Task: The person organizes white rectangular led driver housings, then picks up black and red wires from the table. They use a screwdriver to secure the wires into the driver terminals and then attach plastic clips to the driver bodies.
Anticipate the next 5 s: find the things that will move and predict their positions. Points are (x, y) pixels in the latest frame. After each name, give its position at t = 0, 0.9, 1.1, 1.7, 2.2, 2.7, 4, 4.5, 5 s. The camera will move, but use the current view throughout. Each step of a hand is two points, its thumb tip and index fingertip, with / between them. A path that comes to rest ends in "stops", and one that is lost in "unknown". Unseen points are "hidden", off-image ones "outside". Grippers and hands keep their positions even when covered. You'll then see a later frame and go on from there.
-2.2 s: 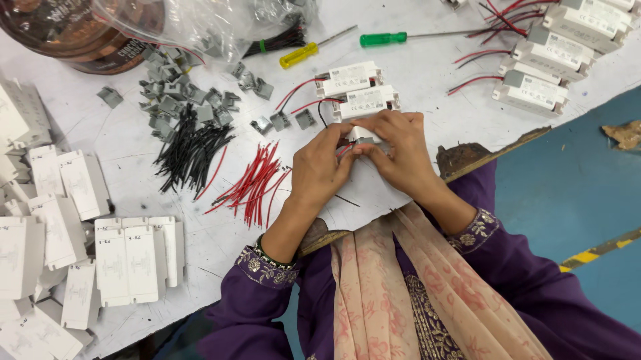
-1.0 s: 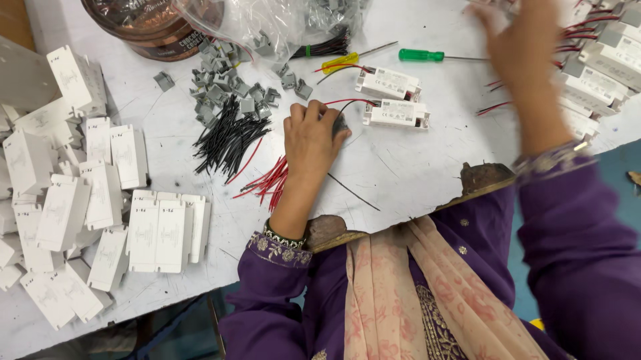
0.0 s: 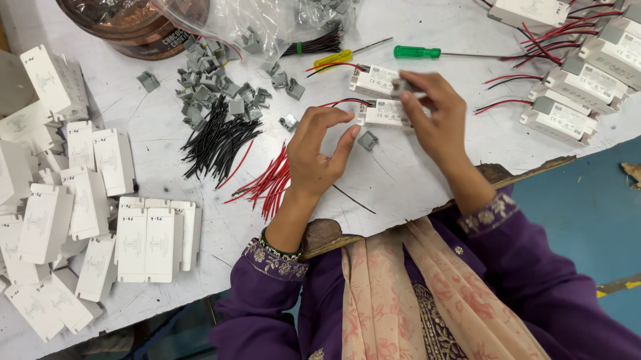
white LED driver with wires: (389, 113) (411, 158) (414, 157) (407, 164) (402, 164) (405, 166) (395, 151) (437, 121) hidden
small grey plastic clip: (402, 87) (413, 143) (416, 138) (405, 155) (394, 156) (396, 160) (374, 149) hidden hidden
small grey plastic clip: (368, 141) (330, 100) (331, 112) (327, 114) (327, 114) (327, 114) (327, 114) (346, 114) (366, 114)
left hand: (357, 128)/(347, 115) (334, 114)/(331, 107) (343, 117)/(337, 106) (377, 162)/(374, 156) (376, 164)/(373, 159) (378, 165)/(375, 160) (382, 157)/(375, 142) (365, 131)/(353, 109) (368, 131)/(357, 111)
right hand: (404, 93)/(404, 72) (419, 147)/(417, 129) (424, 144)/(420, 124) (407, 161)/(398, 142) (397, 164)/(389, 145) (393, 169)/(390, 153) (373, 156)/(387, 142) (432, 126)/(432, 109) (365, 139)/(366, 107)

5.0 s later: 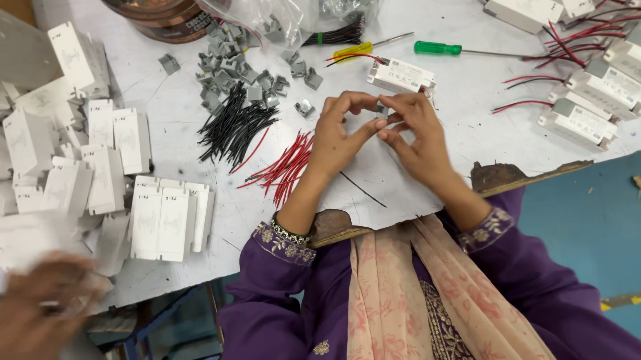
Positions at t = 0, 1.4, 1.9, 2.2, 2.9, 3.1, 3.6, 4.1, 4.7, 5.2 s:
white LED driver with wires: (403, 77) (418, 136) (415, 138) (416, 142) (432, 139) (435, 135) (422, 139) (414, 152) (414, 144) (415, 139)
small grey plastic clip: (382, 108) (409, 130) (402, 134) (402, 138) (409, 139) (408, 138) (408, 135) (399, 144) (402, 150) (398, 141)
left hand: (383, 125)/(373, 104) (387, 132)/(382, 131) (386, 137)/(383, 137) (385, 141)/(382, 140) (389, 147)/(374, 143) (385, 148)/(369, 144) (387, 145)/(372, 143) (407, 162)/(396, 134) (407, 153)/(399, 135) (405, 148)/(400, 131)
right hand: (379, 133)/(383, 100) (412, 143)/(403, 116) (402, 146)/(391, 126) (399, 140)/(392, 127) (428, 72)/(423, 105) (390, 74)/(401, 111) (413, 139)/(411, 118) (408, 150)/(413, 138) (398, 155)/(411, 131) (393, 144)/(410, 128)

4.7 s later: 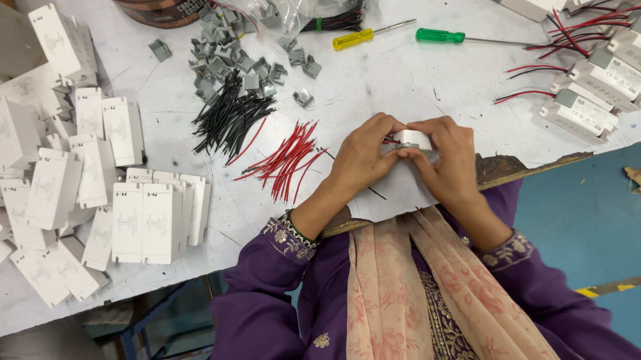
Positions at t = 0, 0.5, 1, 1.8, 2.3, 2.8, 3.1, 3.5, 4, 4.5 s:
white LED driver with wires: (415, 140) (416, 135) (551, 49) hidden hidden hidden hidden hidden hidden hidden
pair of white driver housings: (142, 222) (142, 222) (142, 222) (166, 187) (358, 180) (397, 208) (420, 214) (379, 113) (371, 69) (371, 69)
pair of white driver housings: hidden hidden hidden (186, 195) (390, 173) (380, 209) (381, 212) (416, 226) (414, 229) (403, 159)
left hand: (408, 150)/(400, 131) (405, 144)/(400, 127) (396, 145)/(388, 118) (195, 210)/(119, 171) (367, 204)/(362, 142) (366, 170)/(397, 175) (368, 187)/(405, 189) (393, 203)/(440, 216) (395, 193)/(436, 216) (348, 211)/(340, 199)
right hand: (398, 152)/(412, 127) (393, 140)/(411, 124) (500, 67)/(504, 46) (454, 116)/(461, 104) (379, 217)/(398, 138) (426, 232)/(387, 183) (440, 238)/(406, 184) (394, 136)/(372, 77) (441, 255)/(389, 196) (421, 184)/(402, 130)

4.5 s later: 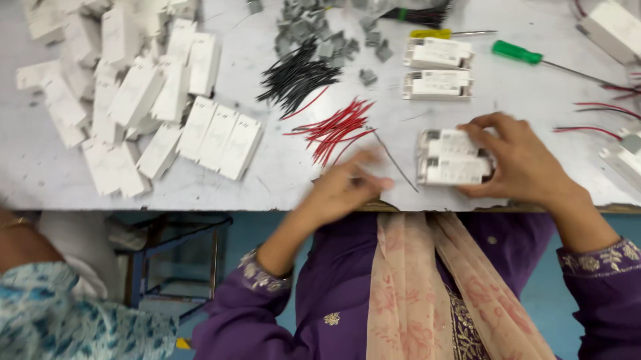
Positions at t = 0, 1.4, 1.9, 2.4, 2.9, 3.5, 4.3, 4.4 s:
pair of white driver housings: (454, 157) (450, 103) stops
row of three white driver housings: (219, 138) (235, 126) (242, 123) (385, 194) (423, 231) (447, 178) (444, 157) (444, 156)
left hand: (388, 188)/(379, 181) (276, 149)/(228, 115) (267, 152)/(221, 101) (335, 174)/(402, 174) (405, 177)/(447, 230) (380, 162)/(416, 195) (410, 129)/(406, 94) (421, 139)/(411, 100)
right hand: (463, 189)/(460, 131) (449, 169)/(450, 156) (470, 168)/(472, 163) (415, 254)/(419, 202) (447, 280)/(417, 191) (459, 221)/(452, 138) (537, 161)/(508, 122) (521, 157)/(495, 117)

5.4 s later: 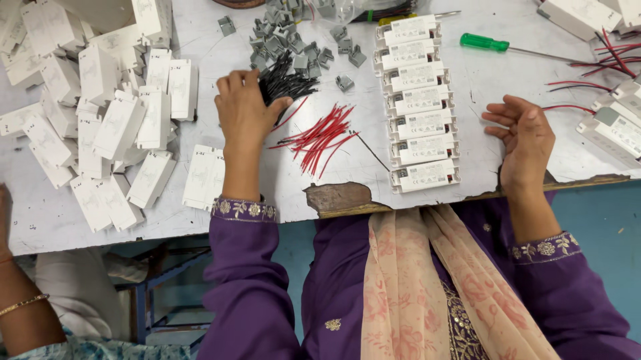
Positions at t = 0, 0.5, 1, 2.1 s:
yellow-handled screwdriver: (398, 18) (398, 18) (390, 13) (556, 106)
left hand: (288, 98)/(259, 73) (273, 92)/(248, 77) (274, 90)/(261, 82) (282, 66)/(279, 82)
right hand: (533, 109)/(506, 101) (495, 56)/(490, 55) (433, 12)/(428, 13) (524, 118)/(535, 105)

